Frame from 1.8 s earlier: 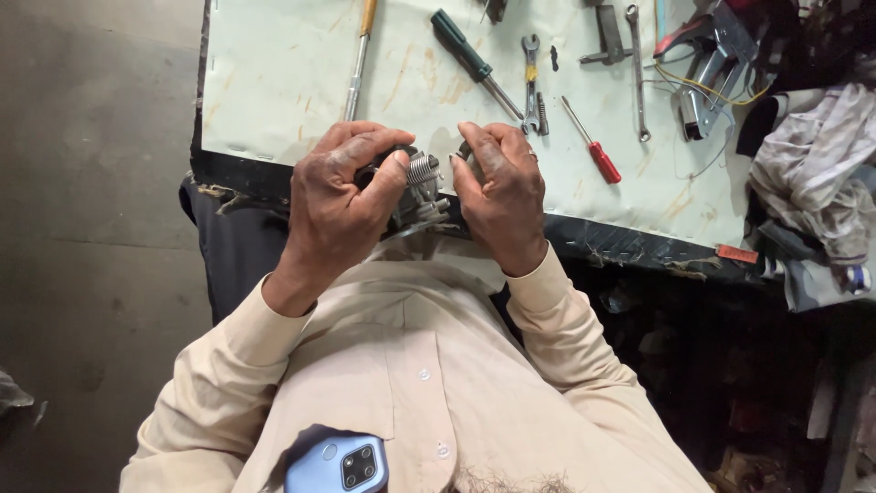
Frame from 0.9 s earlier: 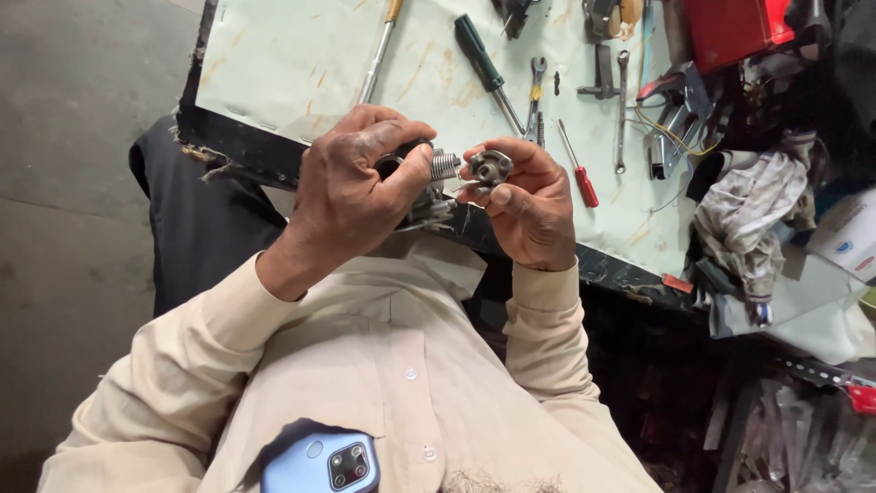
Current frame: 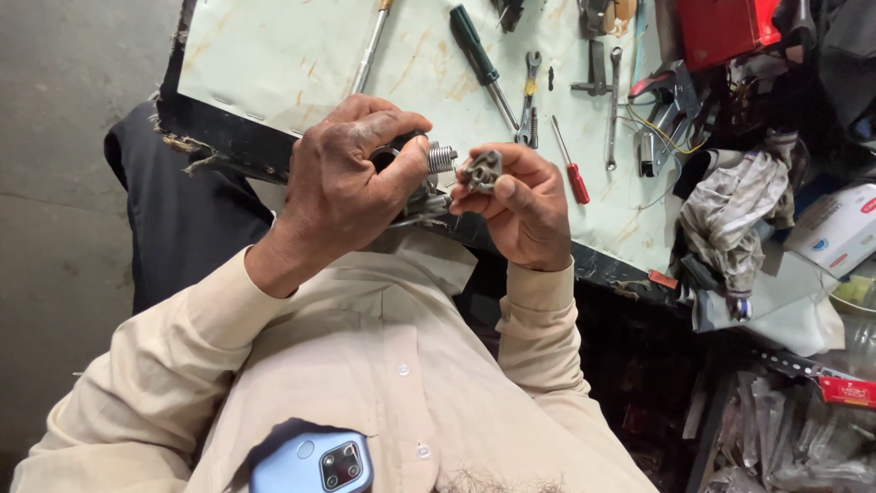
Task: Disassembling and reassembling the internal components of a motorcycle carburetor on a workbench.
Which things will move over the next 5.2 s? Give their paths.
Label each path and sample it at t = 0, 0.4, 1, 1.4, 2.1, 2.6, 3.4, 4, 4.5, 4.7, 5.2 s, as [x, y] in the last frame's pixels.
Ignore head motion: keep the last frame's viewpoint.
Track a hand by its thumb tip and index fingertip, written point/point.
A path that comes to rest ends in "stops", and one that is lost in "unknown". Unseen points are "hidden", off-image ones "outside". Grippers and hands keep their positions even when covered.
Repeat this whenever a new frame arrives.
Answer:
small metal throttle lever: [482, 171] [477, 169] [473, 168] [467, 173] [466, 175] [465, 176] [465, 172] [472, 174] [477, 169] stops
left hand: [418, 147]/[423, 125] [421, 148]/[424, 124] [423, 147]/[425, 128] [427, 149]/[427, 128] [424, 149]/[428, 127] [424, 150]/[427, 128] [426, 150]/[429, 132] [427, 150]/[429, 134] [440, 148]/[439, 139] [448, 155]/[441, 133] [442, 179]/[443, 134]
right hand: [508, 179]/[480, 152] [505, 167]/[479, 144] [471, 191]/[471, 139] [462, 199]/[467, 143] [460, 202]/[465, 146] [456, 207]/[460, 146] [455, 198]/[472, 147] [467, 202]/[473, 145] [499, 173]/[483, 142] [511, 166]/[486, 142] [488, 189]/[480, 136]

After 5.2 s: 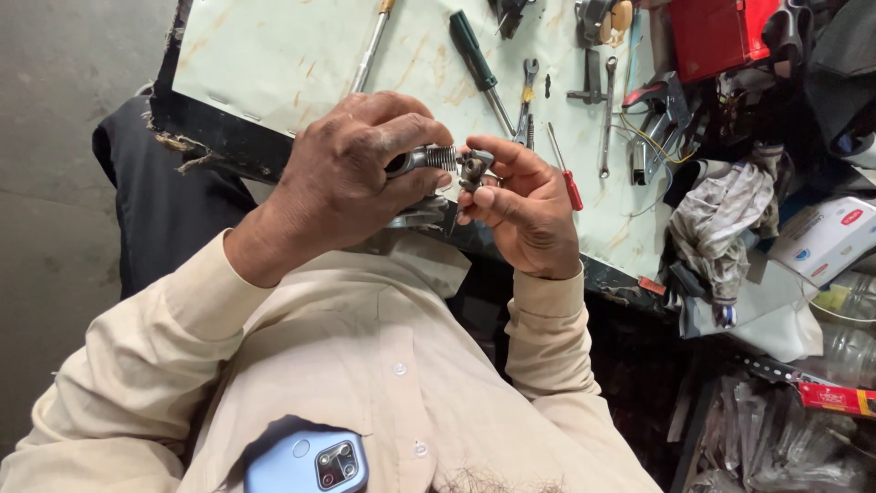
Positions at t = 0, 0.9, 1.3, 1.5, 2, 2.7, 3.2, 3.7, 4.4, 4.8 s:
grey metal carburetor body: [423, 207] [434, 205] [433, 206] [432, 206] [431, 209] [431, 209] [434, 211] [404, 177] stops
silver coil spring: [439, 159] [446, 151] [444, 153] [445, 153] [445, 155] [443, 151] [450, 155] [464, 88] [434, 60] [460, 70]
small metal throttle lever: [474, 168] [469, 160] [472, 154] [470, 155] [471, 152] [476, 163] [472, 151] [458, 154] [466, 164] [457, 171]
left hand: [442, 178]/[444, 135] [447, 166]/[443, 138] [445, 165]/[444, 138] [446, 165]/[443, 139] [446, 164]/[445, 138] [448, 161]/[443, 138] [451, 171]/[442, 143] [467, 104]/[449, 80] [428, 74]/[415, 46] [454, 89]/[444, 70]
right hand: [484, 189]/[477, 138] [492, 168]/[469, 135] [484, 176]/[475, 127] [474, 181]/[475, 127] [483, 174]/[475, 123] [508, 152]/[475, 133] [499, 150]/[476, 122] [479, 166]/[474, 133] [493, 181]/[478, 141] [470, 191]/[466, 151]

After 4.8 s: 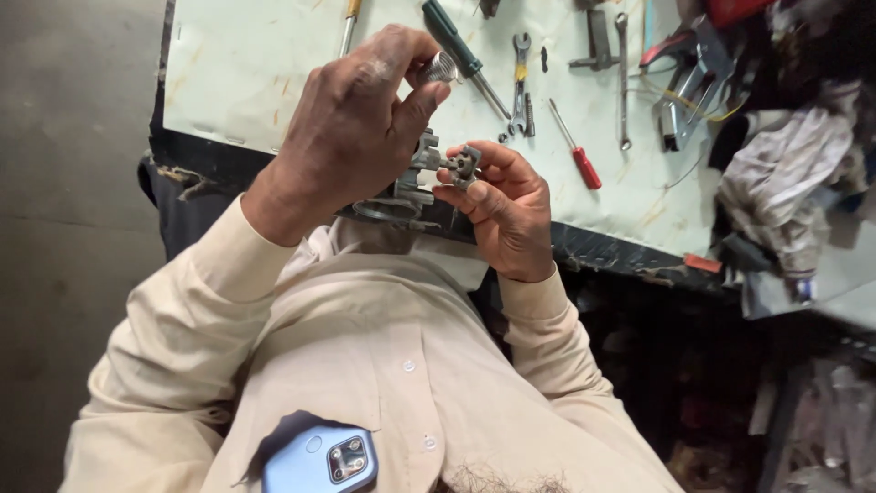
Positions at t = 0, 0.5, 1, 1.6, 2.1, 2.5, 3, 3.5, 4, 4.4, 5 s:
small metal throttle lever: [464, 167] [456, 167] [455, 169] [456, 164] [448, 169] [439, 171] [439, 169] stops
right hand: [478, 185]/[471, 146] [447, 192]/[467, 152] [471, 177]/[459, 149] [455, 189]/[464, 135] [444, 195]/[458, 142] [430, 195]/[449, 141] [439, 189]/[453, 136] [428, 195]/[439, 156] [436, 199]/[457, 139] [440, 182]/[439, 166] [448, 179]/[438, 170]

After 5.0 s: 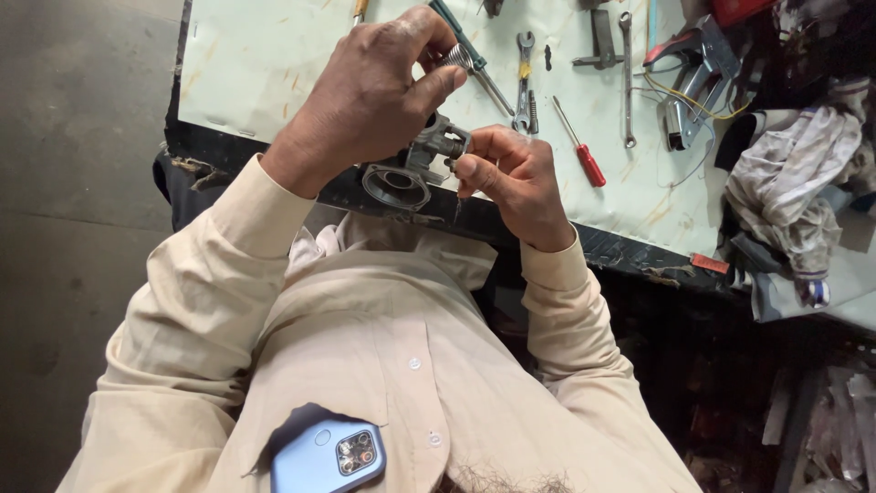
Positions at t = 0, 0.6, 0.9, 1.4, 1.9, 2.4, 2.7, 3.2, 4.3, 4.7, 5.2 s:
grey metal carburetor body: [413, 157] [413, 157] [416, 142] [435, 158] [455, 150] [460, 155] [462, 161] [463, 165] [469, 173] [472, 171] [476, 165]
silver coil spring: [456, 58] [439, 40] [446, 44] [465, 95] [470, 103] [462, 125] [466, 130] [465, 134] [471, 145] stops
small metal throttle lever: [456, 145] [452, 132] [452, 136] [454, 167] [464, 170] [466, 165] [465, 164] [468, 163] [475, 165] stops
left hand: [460, 72]/[443, 50] [444, 52]/[429, 44] [445, 58]/[434, 45] [463, 108]/[460, 80] [469, 119]/[471, 87] [462, 136]/[466, 111] [465, 145]/[467, 121] [464, 145]/[467, 123] [471, 156]/[472, 136] stops
right hand: [465, 159]/[456, 154] [460, 157]/[467, 112] [447, 161]/[459, 105] [442, 192]/[461, 137] [450, 194]/[472, 142] [455, 186]/[477, 138] [455, 189]/[474, 140] [456, 182]/[485, 137] [464, 184]/[486, 142] stops

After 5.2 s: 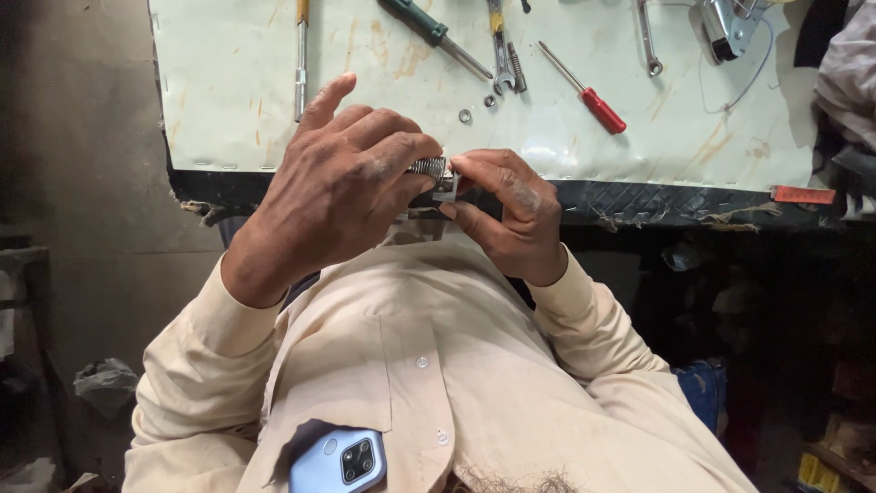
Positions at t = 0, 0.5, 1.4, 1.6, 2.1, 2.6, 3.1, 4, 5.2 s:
grey metal carburetor body: [419, 210] [416, 221] [381, 197] [378, 196] [376, 188] [385, 191] stops
silver coil spring: [428, 167] [439, 168] [428, 161] [427, 161] [428, 162] [420, 167] [415, 169] [412, 165] [414, 187]
small metal throttle lever: [446, 185] [447, 184] [437, 183] [436, 182] [437, 184] [434, 186] [430, 188] [426, 187] [427, 206]
left hand: [427, 181]/[432, 155] [436, 179]/[441, 151] [370, 140]/[393, 106] [369, 140]/[393, 103] [391, 178]/[401, 114] [404, 179]/[413, 146] [406, 176]/[409, 146] [398, 180]/[401, 140] [387, 192]/[398, 141]
right hand: [443, 208]/[454, 161] [442, 210]/[464, 139] [432, 200]/[436, 146] [432, 202]/[436, 147] [435, 202]/[435, 145] [429, 200]/[429, 151] [427, 209]/[423, 150] [421, 202]/[422, 151] [424, 225]/[424, 176]

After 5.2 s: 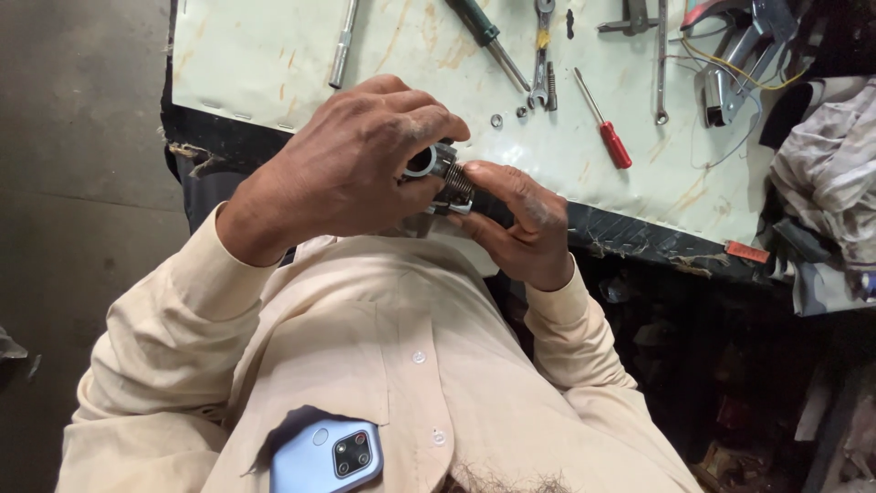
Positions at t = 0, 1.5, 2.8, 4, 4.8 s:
grey metal carburetor body: [426, 181] [437, 190] [436, 174] [439, 196] [438, 203]
silver coil spring: [457, 179] [459, 167] [459, 161] [463, 170] [469, 168]
small metal throttle lever: [463, 200] [477, 176] hidden [498, 198] [504, 163]
left hand: [432, 180]/[455, 130] [446, 176]/[456, 154] [451, 182]/[482, 91] [450, 167]/[467, 153] [457, 179]/[465, 155]
right hand: [452, 219]/[470, 170] [474, 197]/[482, 159] [467, 170]/[460, 163] [492, 157]/[472, 156] [530, 157]/[499, 118]

